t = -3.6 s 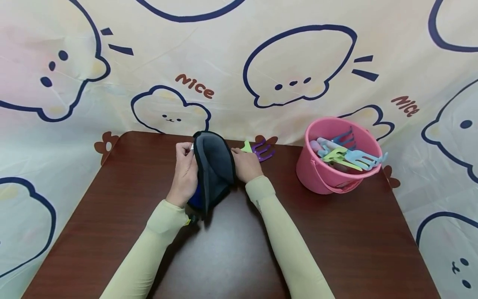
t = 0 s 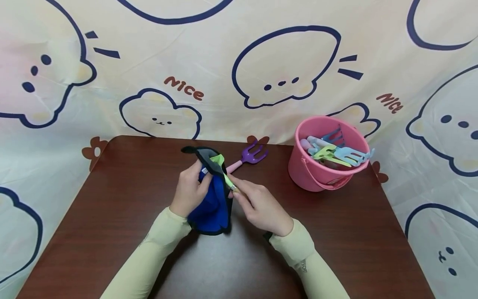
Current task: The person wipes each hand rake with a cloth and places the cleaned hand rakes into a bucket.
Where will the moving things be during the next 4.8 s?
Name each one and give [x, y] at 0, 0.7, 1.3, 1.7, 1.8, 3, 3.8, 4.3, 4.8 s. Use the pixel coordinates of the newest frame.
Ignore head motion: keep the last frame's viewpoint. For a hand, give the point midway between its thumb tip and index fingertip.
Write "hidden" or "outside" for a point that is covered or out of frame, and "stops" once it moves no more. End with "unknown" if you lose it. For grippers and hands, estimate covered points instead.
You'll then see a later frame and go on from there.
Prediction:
blue and gray cloth: [211, 195] [209, 197] [207, 199] [203, 193] [203, 192] hidden hidden [217, 211] [223, 220]
green hand rake with wooden handle: [228, 180] [219, 176] [222, 184] [243, 166] [240, 169] [218, 180] [221, 168] [214, 177] [231, 180]
right hand: [225, 186] [219, 187] [220, 188] [242, 171] [238, 172] [222, 183] [226, 179] [226, 182] [233, 178]

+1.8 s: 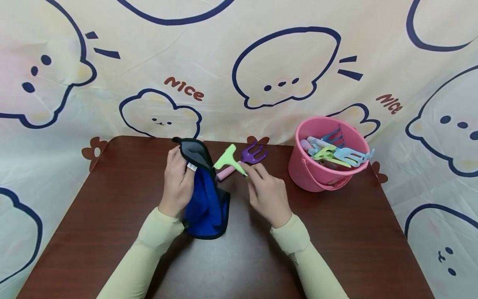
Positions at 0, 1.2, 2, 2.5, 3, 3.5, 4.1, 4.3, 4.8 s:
blue and gray cloth: [203, 193] hidden hidden [217, 212] [223, 220] [224, 226] [224, 226] [221, 226] [220, 222]
green hand rake with wooden handle: [240, 169] [218, 181] [221, 169] [214, 177] [231, 180] [236, 181] [268, 169] [316, 149] [336, 144]
right hand: [238, 173] [222, 184] [227, 179] [226, 183] [233, 179] [240, 182] [288, 157] [336, 149] [343, 148]

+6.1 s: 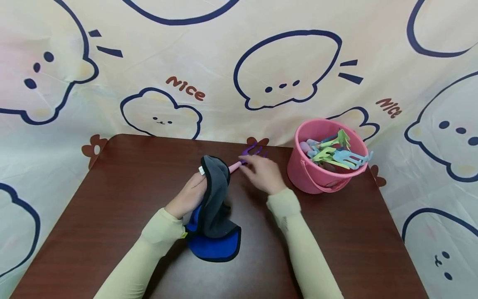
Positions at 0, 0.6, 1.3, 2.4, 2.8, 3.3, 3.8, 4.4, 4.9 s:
blue and gray cloth: [214, 211] [214, 213] [212, 210] [220, 199] [224, 203] [220, 195] [219, 202] [210, 196] [205, 198]
purple hand rake with pink handle: [243, 161] [254, 164] [254, 157] [231, 172] [234, 170] [237, 169] [223, 175] [216, 172] [220, 177]
left hand: [215, 174] [210, 176] [200, 168] [202, 155] [217, 165] [202, 162] [201, 168] [176, 157] [171, 154]
right hand: [237, 161] [237, 177] [252, 168] [225, 186] [229, 180] [230, 181] [220, 187] [217, 193] [222, 192]

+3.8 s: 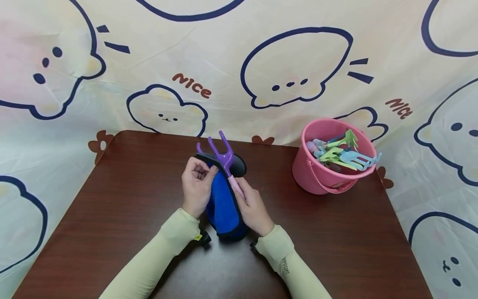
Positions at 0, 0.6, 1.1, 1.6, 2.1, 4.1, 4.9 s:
blue and gray cloth: [224, 201] [215, 194] [210, 196] [219, 195] [229, 193] [184, 140] [199, 168]
purple hand rake with pink handle: [229, 174] [222, 171] [225, 175] [228, 173] [238, 170] [223, 178] [220, 184]
left hand: [207, 166] [182, 155] [177, 152] unknown

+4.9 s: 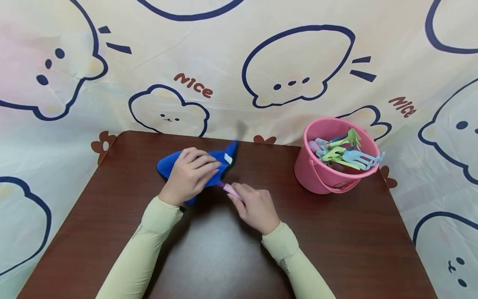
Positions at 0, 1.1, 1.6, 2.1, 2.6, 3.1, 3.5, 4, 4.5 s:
blue and gray cloth: [200, 169] [198, 178] [212, 190] [225, 202] [225, 202] [234, 217] [235, 220] [224, 200] hidden
purple hand rake with pink handle: [222, 184] [227, 180] [227, 179] [235, 173] [232, 168] [251, 181] [269, 174] [349, 149] hidden
left hand: [212, 169] [184, 146] unknown
right hand: [226, 193] [228, 193] [224, 194] [229, 191] [239, 182] [255, 178] [280, 168] [360, 154] unknown

